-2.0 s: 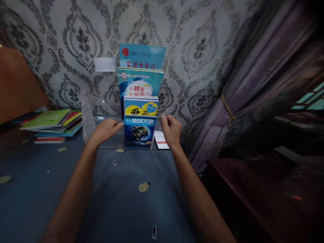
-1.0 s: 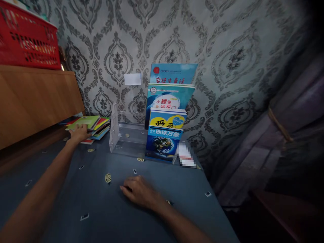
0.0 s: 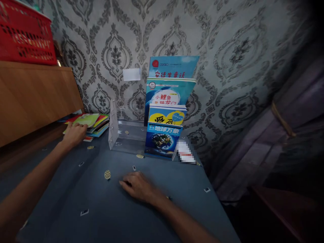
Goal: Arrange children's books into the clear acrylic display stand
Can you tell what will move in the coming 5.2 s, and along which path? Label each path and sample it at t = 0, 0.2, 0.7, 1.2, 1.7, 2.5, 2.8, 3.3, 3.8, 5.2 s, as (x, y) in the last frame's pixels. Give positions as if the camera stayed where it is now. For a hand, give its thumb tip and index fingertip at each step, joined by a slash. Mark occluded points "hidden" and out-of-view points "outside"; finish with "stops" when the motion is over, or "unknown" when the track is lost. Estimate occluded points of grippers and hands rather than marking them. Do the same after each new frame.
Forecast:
light green book with a girl on the cover: (83, 122) (84, 124) (81, 134) (90, 162) (105, 180) (149, 202) (148, 198) (151, 200) (153, 203) (141, 203)
left hand: (85, 130)/(86, 130) (88, 135)/(89, 129) (82, 143)/(85, 139) (97, 173)/(99, 177) (97, 163)/(94, 160) (130, 182)/(127, 184) (126, 179)/(135, 171) (129, 181)/(135, 176) (137, 215)/(147, 208) (136, 189)/(142, 183)
right hand: (121, 183)/(127, 189) (120, 183)/(127, 189) (120, 183)/(126, 189) (120, 180)/(126, 187) (131, 163)/(130, 171) (141, 182)/(140, 182) (126, 195)/(127, 189) (166, 196)/(164, 180) (179, 214)/(177, 195) (151, 188)/(150, 172)

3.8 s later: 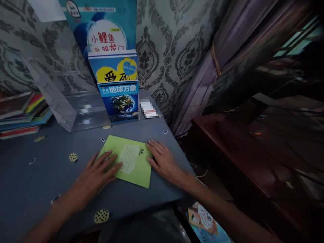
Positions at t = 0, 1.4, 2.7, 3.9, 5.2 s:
light green book with a girl on the cover: (126, 160) (115, 165) (115, 164) (115, 165) (124, 147)
left hand: (113, 175)/(122, 166) (107, 157)/(113, 150) (110, 146)/(113, 140) (109, 144)/(110, 138) (102, 143)/(102, 138)
right hand: (147, 157)/(144, 146) (122, 150)/(120, 138) (131, 155)/(127, 147) (133, 204)/(125, 188) (147, 143)/(143, 134)

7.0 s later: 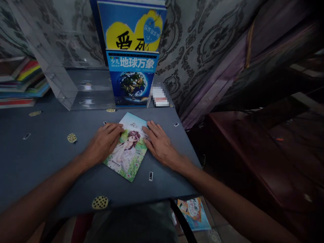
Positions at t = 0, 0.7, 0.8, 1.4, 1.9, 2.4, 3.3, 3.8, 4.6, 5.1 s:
light green book with a girl on the cover: (129, 146) (131, 142) (130, 142) (131, 146) (117, 142) (120, 139) (120, 139) (119, 139) (120, 139) (117, 141)
left hand: (121, 135)/(125, 133) (119, 133)/(124, 132) (117, 133)/(124, 131) (131, 138)/(130, 135) (133, 148)/(137, 134) (143, 141)/(137, 139) (143, 140)/(138, 136) (144, 142)/(139, 136) (141, 149)/(139, 137) (123, 166)/(131, 138)
right hand: (144, 139)/(141, 128) (124, 203)/(115, 189) (115, 206)/(105, 187) (156, 141)/(148, 134) (151, 123)/(144, 121) (155, 114)/(148, 115) (164, 112)/(153, 115) (155, 119)/(149, 126) (156, 143)/(149, 136) (151, 124)/(144, 119)

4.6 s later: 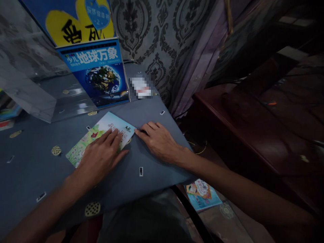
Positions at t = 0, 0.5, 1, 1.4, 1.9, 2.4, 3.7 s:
left hand: (125, 147)/(123, 135) (110, 168)/(112, 138) (112, 176)/(117, 147) (109, 170)/(117, 158) (106, 171)/(115, 161) (106, 171)/(116, 162) (90, 122)/(91, 117)
right hand: (142, 137)/(134, 131) (134, 119)/(127, 115) (131, 124)/(121, 121) (127, 132)/(117, 130) (125, 159)/(115, 161) (123, 163)/(114, 165) (118, 135)/(118, 123)

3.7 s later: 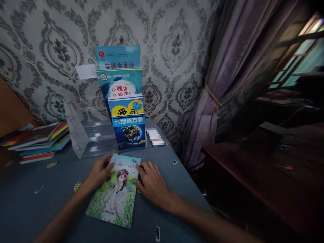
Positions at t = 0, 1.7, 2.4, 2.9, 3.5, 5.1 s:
light green book with a girl on the cover: (116, 188) (127, 119) (129, 129) (131, 134) stops
left hand: (116, 162)/(114, 157) (108, 114)/(107, 117) (111, 122)/(111, 126) (114, 127)/(113, 129) (115, 129)/(113, 130) (114, 128)/(115, 130)
right hand: (135, 179)/(135, 166) (137, 119)/(137, 116) (141, 128)/(140, 128) (143, 131)/(143, 132) (143, 129)/(144, 127) (143, 131)/(142, 133)

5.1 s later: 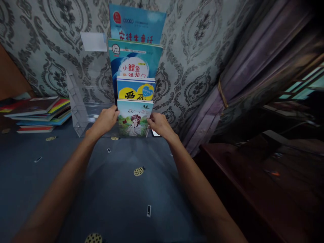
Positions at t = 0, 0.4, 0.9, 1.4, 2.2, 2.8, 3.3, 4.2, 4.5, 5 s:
dark brown book with a white strip: (33, 106) (33, 106) (33, 106) (33, 106) (33, 106) (33, 106) (34, 105) (30, 112) (30, 123) (31, 157)
left hand: (118, 111)/(119, 114) (119, 115)/(119, 114) (119, 132)/(120, 121) (117, 132)/(120, 122) (118, 130)/(119, 121) (82, 107)/(84, 109) (42, 114)/(39, 109) (38, 122)/(40, 120) (35, 137)/(40, 138) (42, 163)/(48, 164)

